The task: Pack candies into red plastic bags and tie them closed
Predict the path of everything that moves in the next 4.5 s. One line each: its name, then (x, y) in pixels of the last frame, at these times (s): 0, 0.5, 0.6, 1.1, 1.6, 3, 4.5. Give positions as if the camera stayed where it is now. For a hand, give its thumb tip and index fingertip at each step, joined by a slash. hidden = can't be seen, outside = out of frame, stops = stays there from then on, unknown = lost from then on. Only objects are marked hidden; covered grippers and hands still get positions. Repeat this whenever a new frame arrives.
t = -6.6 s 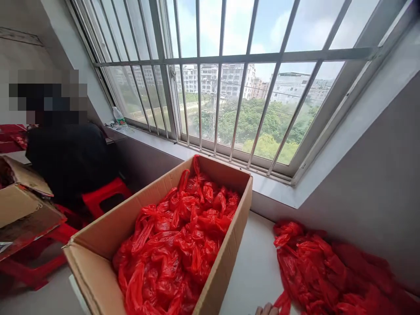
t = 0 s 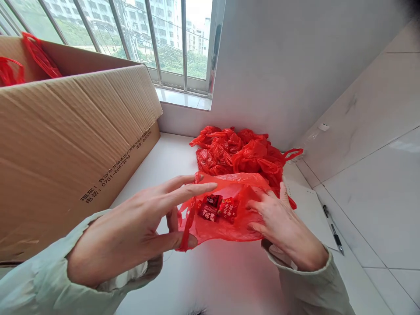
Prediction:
red plastic bag: (223, 208) (229, 207) (222, 208) (211, 206) (217, 200) (216, 203) (222, 196)
dark red candy with white label: (209, 212) (207, 210) (207, 210) (215, 198) (222, 203) (216, 197) hidden
left hand: (187, 225)/(217, 193) (184, 228)/(208, 197) (180, 224)/(204, 194) (170, 190)/(186, 169) (209, 208)/(211, 190) (188, 200)/(199, 201) (213, 212)/(219, 203)
right hand: (253, 217)/(247, 214) (211, 218)/(210, 220) (207, 222)/(209, 212) (221, 197)/(213, 199) (231, 204)/(223, 204) (224, 198)/(218, 198) (231, 207)/(231, 203)

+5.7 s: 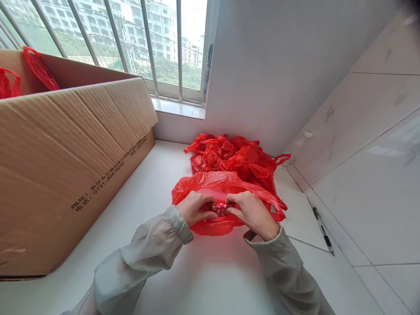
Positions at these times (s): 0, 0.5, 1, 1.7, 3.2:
red plastic bag: (217, 201) (218, 203) (216, 203) (214, 203) (200, 204)
bright red wrapped candy: (219, 208) (220, 217) (219, 216) hidden hidden
left hand: (216, 215)/(213, 213) (207, 215)/(212, 222) (202, 210)/(210, 200) (210, 213)/(209, 211) (126, 158)/(127, 150)
right hand: (226, 209)/(229, 213) (234, 219)/(236, 225) (228, 207)/(225, 213) (215, 209)/(213, 214) (288, 159)/(287, 157)

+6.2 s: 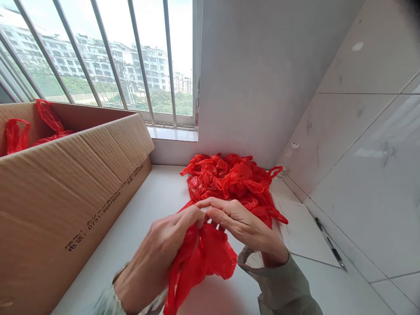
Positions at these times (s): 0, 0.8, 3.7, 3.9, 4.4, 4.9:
red plastic bag: (205, 251) (198, 237) hidden hidden hidden hidden
red plastic bag: (204, 186) (204, 186) (198, 188) (198, 189) (197, 195) (192, 201)
right hand: (207, 213)/(190, 216) (224, 201)/(217, 205) (204, 203)/(200, 192) (205, 203)/(199, 196) (202, 186)/(198, 186) (200, 197)/(199, 193)

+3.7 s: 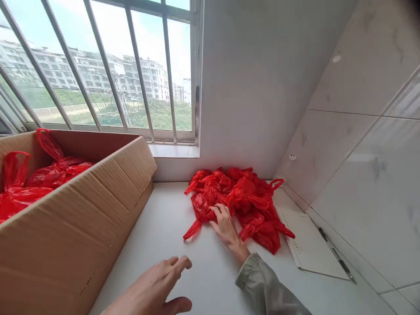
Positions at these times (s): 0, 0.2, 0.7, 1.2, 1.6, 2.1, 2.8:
red plastic bag: (206, 207) (206, 207) (210, 218) (206, 226) (207, 225) (211, 240) (211, 237)
right hand: (213, 222)/(208, 210) (214, 220)/(207, 213) (212, 206)/(208, 206) (212, 219)/(210, 214) (226, 216)/(227, 220) unknown

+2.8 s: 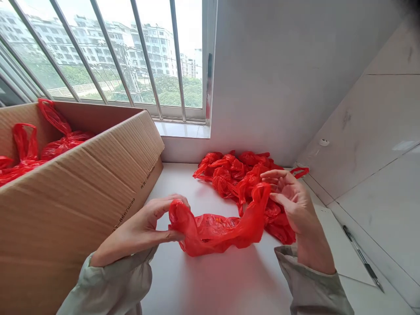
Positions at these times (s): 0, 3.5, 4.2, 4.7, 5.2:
dark red candy with white label: hidden (192, 232) (187, 233) (188, 235) (206, 241)
left hand: (187, 232)/(179, 230) (175, 250)/(191, 230) (171, 247)/(194, 212) (171, 256)/(194, 215) (168, 259)/(198, 217)
right hand: (268, 190)/(267, 178) (199, 229)/(190, 223) (212, 209)/(208, 210) (218, 213)/(211, 208) unknown

